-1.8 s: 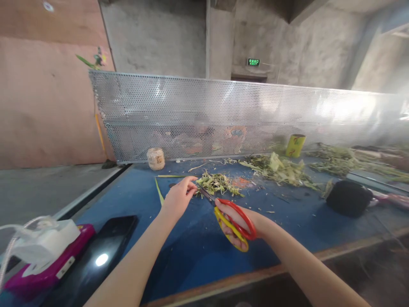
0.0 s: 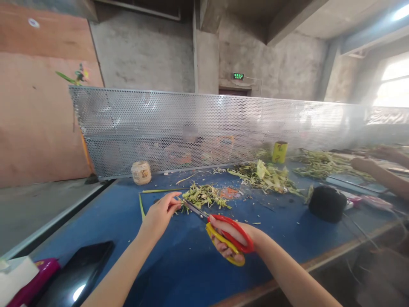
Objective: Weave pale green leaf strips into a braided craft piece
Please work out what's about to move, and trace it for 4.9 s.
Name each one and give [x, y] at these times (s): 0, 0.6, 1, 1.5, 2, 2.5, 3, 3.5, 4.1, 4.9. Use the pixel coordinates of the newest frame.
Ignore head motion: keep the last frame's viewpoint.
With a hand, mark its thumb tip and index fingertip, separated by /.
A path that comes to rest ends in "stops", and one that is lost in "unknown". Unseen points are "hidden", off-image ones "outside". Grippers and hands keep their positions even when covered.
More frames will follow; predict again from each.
red and yellow scissors: [219, 229] [220, 230] [217, 231] [208, 236] [210, 232] [221, 229] [222, 243] stops
small braided green leaf piece: [181, 201] [183, 203] [180, 199] [177, 198] [180, 198] [169, 194] [179, 204] [185, 204] [190, 212] [200, 204]
left hand: [178, 204]/[180, 195] [180, 203]/[179, 189] [180, 198]/[168, 181] [177, 196]/[169, 185] [181, 197]/[173, 189] [170, 195]/[161, 189] [177, 204]/[177, 193] [181, 208]/[183, 192] [190, 212]/[180, 186] [194, 218]/[202, 199]
right hand: [206, 215]/[213, 239] [209, 214]/[216, 241] [210, 212]/[218, 244] [204, 212]/[200, 249] [210, 209]/[199, 238] [221, 235]/[222, 223] [206, 228]/[203, 215] [188, 211]/[186, 203] [193, 214]/[192, 214] [206, 200]/[214, 209]

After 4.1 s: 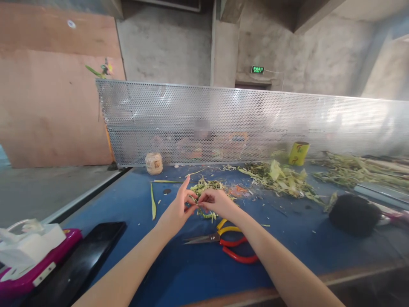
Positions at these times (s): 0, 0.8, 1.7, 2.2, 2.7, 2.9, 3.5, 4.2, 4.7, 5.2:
small braided green leaf piece: [197, 205] [208, 198] [202, 201] [201, 199] [205, 199] [205, 197] [203, 200] stops
left hand: [197, 204]/[189, 178] [200, 211]/[209, 194] [194, 203]/[201, 195] [196, 203]/[202, 188] [196, 201]/[208, 191] [195, 199]/[207, 189] [194, 199]/[199, 185] [202, 208]/[196, 184] [203, 207]/[194, 180] [201, 205]/[190, 182]
right hand: [199, 206]/[199, 206] [214, 195]/[221, 205] [206, 197]/[211, 207] [204, 194]/[205, 205] [205, 200]/[207, 201] [207, 194]/[209, 198] [205, 195]/[206, 201] [202, 203]/[209, 204] [205, 197]/[207, 203] [202, 198]/[204, 204]

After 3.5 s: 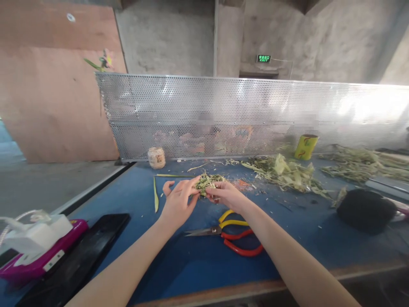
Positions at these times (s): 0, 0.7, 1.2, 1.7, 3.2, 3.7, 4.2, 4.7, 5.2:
red and yellow scissors: [228, 232] [228, 232] [228, 232] [228, 232] [228, 232] [228, 232] [228, 232] [228, 227] [212, 185]
small braided green leaf piece: [203, 193] [203, 196] [206, 197] [204, 195] [200, 199] [200, 199] [196, 196] [190, 187] [177, 182]
left hand: [194, 192]/[200, 178] [203, 201]/[196, 177] [204, 200]/[194, 173] [201, 198]/[191, 175] [202, 201]/[195, 180] [203, 201]/[196, 180] [198, 197]/[190, 175] [192, 186]/[183, 173] [178, 182]/[167, 170]
right hand: [206, 188]/[207, 194] [203, 196]/[210, 197] [205, 190]/[208, 196] [203, 192]/[205, 197] unknown

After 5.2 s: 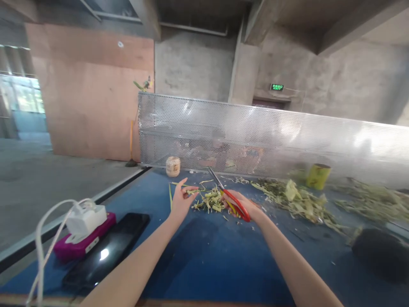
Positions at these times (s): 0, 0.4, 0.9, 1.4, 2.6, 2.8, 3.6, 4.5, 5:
red and yellow scissors: [230, 199] [225, 210] [221, 213] [219, 215] [221, 212] [222, 212] [222, 208] stops
small braided green leaf piece: [197, 191] [197, 195] [201, 196] [200, 196] [211, 203] [210, 202] stops
left hand: [199, 191]/[188, 179] [198, 194]/[191, 178] [200, 196]/[194, 177] [199, 197]/[195, 178] [213, 205]/[205, 183] [212, 202]/[204, 183] [213, 198]/[205, 187] [214, 199]/[204, 186] [215, 201]/[205, 187]
right hand: [222, 195]/[223, 201] [221, 209]/[229, 210] [216, 213]/[226, 212] [217, 214]/[226, 214] [215, 212]/[224, 210] [215, 211]/[225, 210] stops

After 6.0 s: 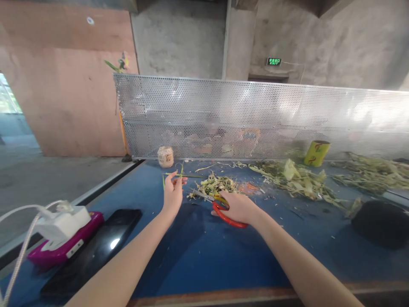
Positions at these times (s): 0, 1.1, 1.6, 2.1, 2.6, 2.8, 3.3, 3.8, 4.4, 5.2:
red and yellow scissors: [219, 206] [220, 195] [223, 192] [226, 189] [224, 217] [220, 217] stops
small braided green leaf piece: [181, 175] [192, 178] [200, 184] [200, 180] [180, 170] [187, 174] [190, 172] [197, 179] [205, 185] [193, 179]
left hand: [181, 178]/[177, 173] [193, 181]/[186, 174] [202, 186]/[195, 176] [201, 185]/[194, 175] [181, 177]/[172, 170] [187, 179]/[181, 169] [189, 180]/[183, 170] [196, 182]/[192, 174] [202, 189]/[199, 176] [191, 182]/[187, 174]
right hand: [213, 212]/[221, 204] [217, 195]/[226, 190] [217, 194]/[228, 191] [218, 190]/[227, 189] [225, 224]/[217, 207] [215, 201]/[209, 199] [195, 203]/[191, 202] [229, 174]/[225, 173] [213, 185]/[209, 186] [224, 216]/[212, 205]

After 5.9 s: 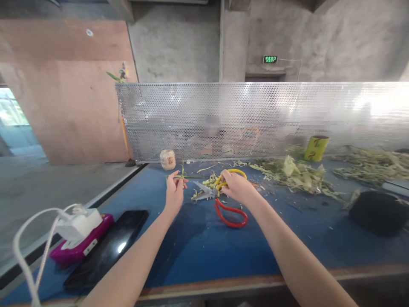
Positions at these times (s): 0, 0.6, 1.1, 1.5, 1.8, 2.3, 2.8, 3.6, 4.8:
red and yellow scissors: [223, 197] [222, 180] [208, 194] [211, 196] [211, 196] [213, 194] [214, 194] [216, 190] [216, 210]
small braided green leaf piece: [183, 172] [180, 171] [182, 169] [181, 169] [179, 169] [187, 172] [188, 171] [190, 173] [194, 178]
left hand: [182, 179]/[178, 172] [180, 178]/[177, 172] [183, 177]/[177, 169] [183, 176]/[177, 168] [181, 176]/[174, 168] [189, 178]/[183, 170] [189, 179]/[183, 170] [190, 180]/[183, 170] [192, 184]/[189, 171]
right hand: [227, 186]/[223, 182] [222, 171]/[221, 177] [203, 182]/[205, 196] [201, 186]/[208, 202] [201, 187]/[208, 203] [202, 185]/[208, 200] [202, 184]/[208, 200] [207, 179]/[209, 195] [217, 216]/[213, 204]

